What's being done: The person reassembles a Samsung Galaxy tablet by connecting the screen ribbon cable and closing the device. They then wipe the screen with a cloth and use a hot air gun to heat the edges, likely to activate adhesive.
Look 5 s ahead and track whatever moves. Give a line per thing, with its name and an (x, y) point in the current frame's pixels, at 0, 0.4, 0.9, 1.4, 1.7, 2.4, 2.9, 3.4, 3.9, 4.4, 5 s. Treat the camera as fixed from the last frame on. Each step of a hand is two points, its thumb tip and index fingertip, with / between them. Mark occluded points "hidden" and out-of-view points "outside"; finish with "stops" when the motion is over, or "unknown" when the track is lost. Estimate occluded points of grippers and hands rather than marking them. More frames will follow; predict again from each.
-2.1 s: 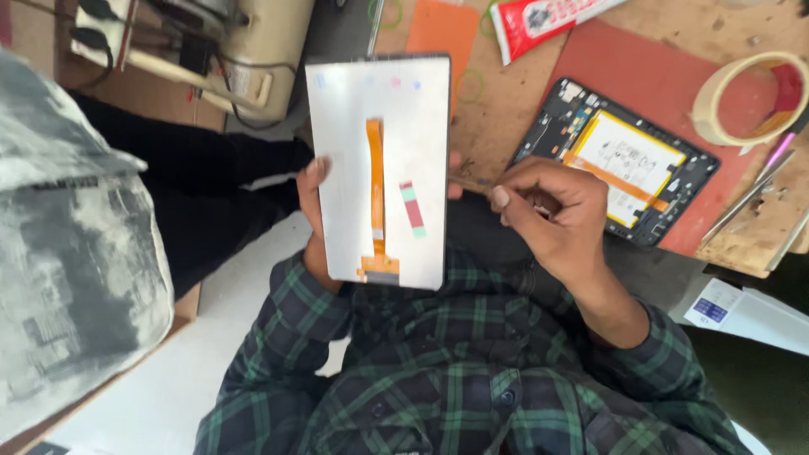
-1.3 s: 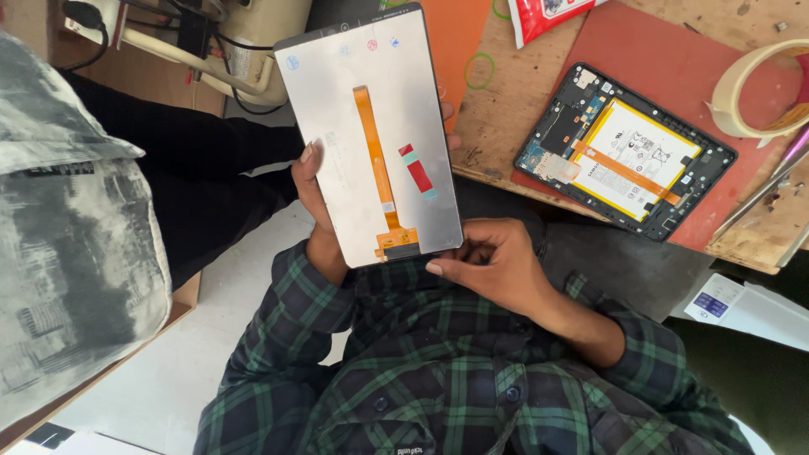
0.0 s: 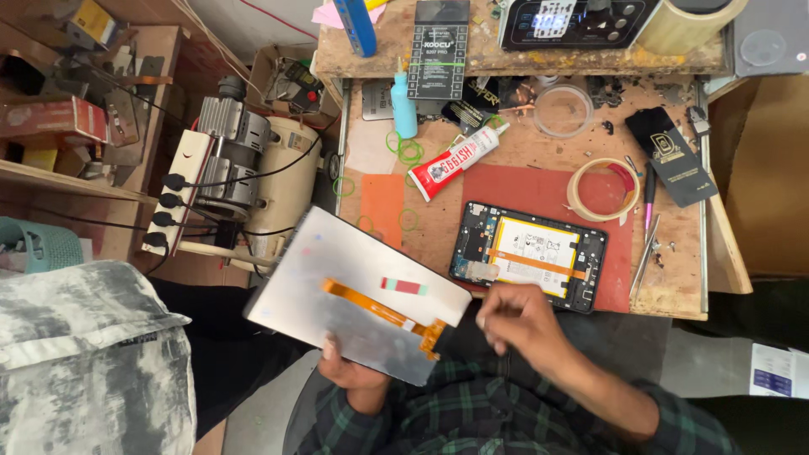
tablet screen panel with orange ribbon cable: (358, 294) (335, 297) (475, 302) (602, 304) (684, 260) (643, 261) (596, 273) (591, 270) (641, 275) (666, 285) (648, 275)
left hand: (329, 342)/(346, 289) (298, 338)/(311, 256) (437, 308)/(436, 279) (513, 283)/(513, 248) (494, 323)/(495, 305) (546, 366)/(511, 304) (538, 365)/(505, 304) (542, 371)/(508, 304) (549, 378)/(514, 305) (546, 374)/(511, 306) (541, 370)/(504, 301)
right hand: (487, 321)/(487, 325) (462, 225)/(455, 233) (573, 354)/(508, 332) (646, 389)/(585, 278) (649, 356)/(657, 279) (615, 362)/(609, 283) (586, 363)/(599, 262) (584, 365)/(598, 265) (601, 372)/(608, 272) (607, 373)/(612, 276) (621, 378)/(652, 293)

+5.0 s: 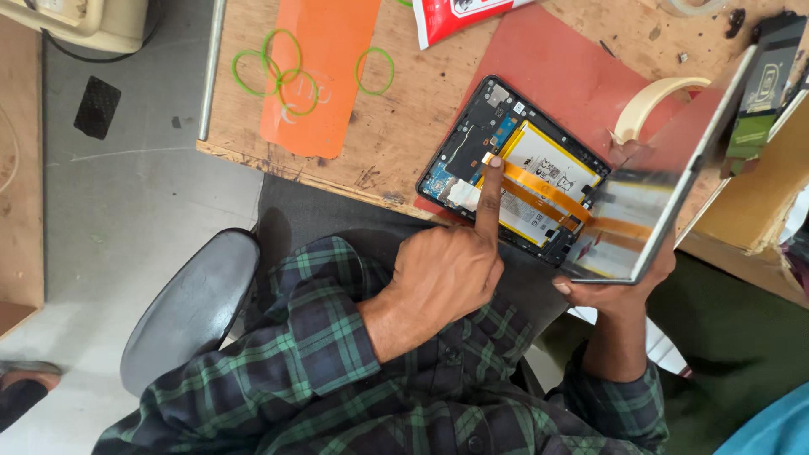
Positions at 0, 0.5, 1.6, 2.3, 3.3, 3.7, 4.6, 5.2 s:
tablet screen panel with orange ribbon cable: (657, 183) (675, 190) (708, 235) (662, 179) (690, 200) (688, 214) (693, 209) (678, 199)
left hand: (487, 255)/(483, 162) (487, 252)/(481, 161) (482, 262)/(495, 175) (471, 245)/(472, 160) (487, 256)/(478, 162) (487, 248)/(477, 158) (493, 239)/(480, 158) (488, 241)/(474, 161)
right hand: (556, 276)/(640, 202) (564, 287)/(661, 238) (562, 283)/(620, 207) (563, 276)/(638, 207) (564, 292)/(579, 258) (579, 293)/(613, 212) (578, 293)/(632, 188) (566, 295)/(600, 225)

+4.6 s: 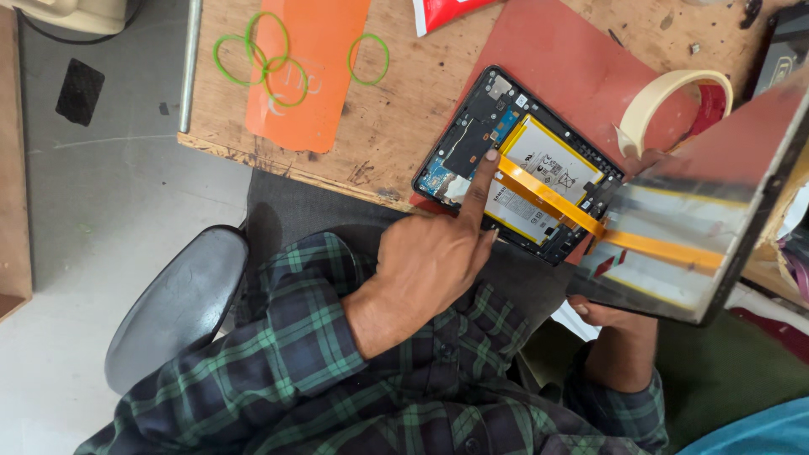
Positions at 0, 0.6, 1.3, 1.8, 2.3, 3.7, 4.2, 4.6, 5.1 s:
tablet screen panel with orange ribbon cable: (695, 209) (678, 197) (678, 177) (679, 178) (671, 159) (544, 160) (526, 162) (520, 162) (519, 163)
left hand: (492, 237)/(480, 153) (486, 239)/(473, 157) (491, 255)/(495, 162) (467, 232)/(475, 154) (468, 219)/(479, 147) (403, 148)/(409, 114) (402, 182)/(426, 139) (400, 192)/(427, 150) (419, 201)/(430, 154)
right hand: (577, 292)/(634, 186) (563, 293)/(598, 223) (561, 283)/(613, 202) (554, 278)/(605, 200) (564, 274)/(691, 177) (522, 247)/(592, 168) (510, 248)/(555, 175) (509, 246)/(549, 176) (508, 248)/(542, 180)

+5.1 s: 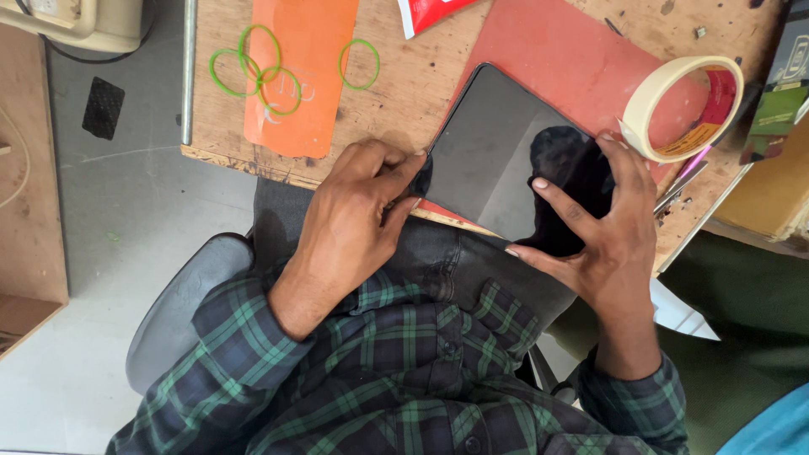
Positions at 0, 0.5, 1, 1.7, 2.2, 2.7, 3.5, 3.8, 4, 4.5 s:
tablet screen panel with orange ribbon cable: (516, 162) (516, 163) (515, 163) (513, 168) (518, 168) (507, 185) (516, 209) (515, 189) (512, 190) (523, 213)
tablet body with battery: (513, 163) (513, 164) (513, 164) (509, 169) (508, 167) (498, 183) (510, 203) (506, 186) (502, 188) (514, 207)
left hand: (414, 205)/(422, 158) (418, 201)/(423, 156) (423, 177)/(410, 166) (422, 174)/(407, 166) (470, 165)/(442, 94) (433, 169)/(428, 156) (431, 183)/(421, 145) (436, 175)/(429, 136) (443, 177)/(436, 136) (448, 185)/(447, 162)
right hand: (512, 248)/(542, 178) (517, 249)/(540, 179) (513, 249)/(538, 179) (509, 256)/(532, 178) (573, 210)/(612, 177) (578, 214)/(609, 181) (609, 262)/(631, 249) (590, 249)/(625, 196) (580, 245)/(608, 191) (580, 259)/(621, 204)

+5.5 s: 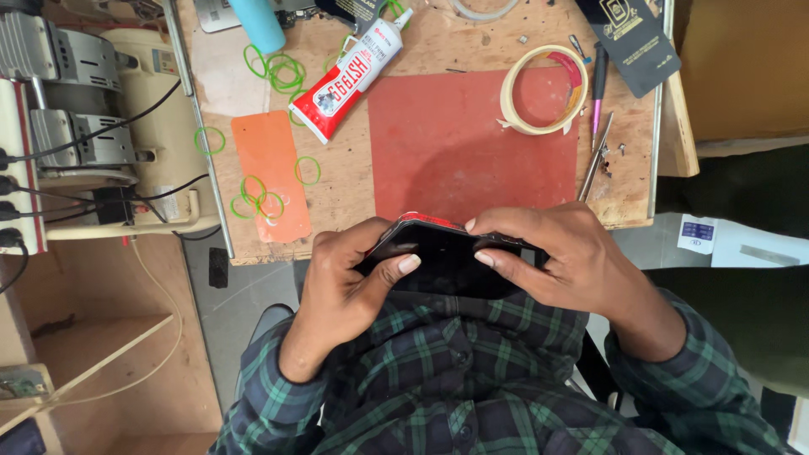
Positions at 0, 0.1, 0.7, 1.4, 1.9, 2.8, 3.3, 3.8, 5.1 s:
left hand: (414, 257)/(408, 242) (414, 256)/(408, 244) (417, 251)/(414, 245) (417, 247)/(411, 246) (420, 245)/(409, 247) (422, 244)/(414, 243) (421, 242)/(415, 239) (421, 243)/(418, 236) (423, 254)/(419, 241)

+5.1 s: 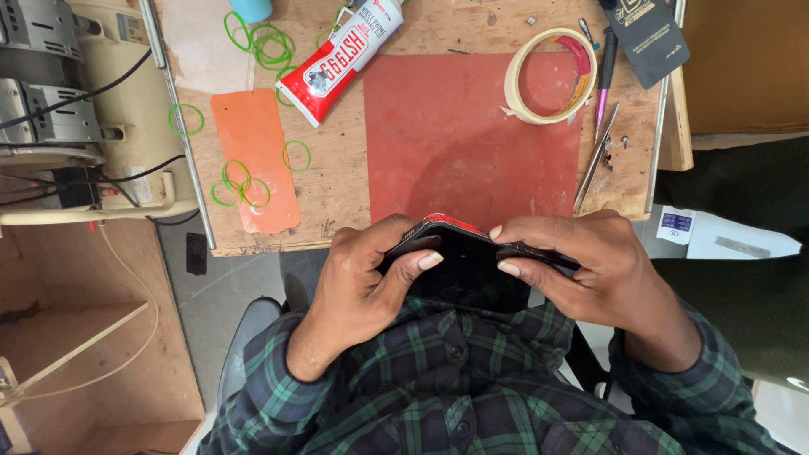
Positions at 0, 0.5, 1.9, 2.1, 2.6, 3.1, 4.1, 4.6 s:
tablet screen panel with orange ribbon cable: (465, 265) (463, 265) (451, 167) (442, 164) (436, 169) stops
tablet body with battery: (465, 259) (463, 259) (451, 167) (442, 164) (436, 169) stops
roll of masking tape: (551, 76) (551, 76) (551, 76) (551, 76) (551, 76) (551, 76) (563, 44) (561, 45)
left hand: (436, 254)/(431, 239) (435, 253)/(430, 238) (462, 106)/(450, 67) (462, 159)/(461, 94) (458, 205)/(457, 130) stops
right hand: (507, 263)/(506, 237) (505, 264)/(503, 237) (490, 182)/(510, 154) (495, 188)/(515, 147) (475, 173)/(483, 112) (505, 253)/(508, 206) (475, 134)/(481, 68) (475, 142)/(482, 70)

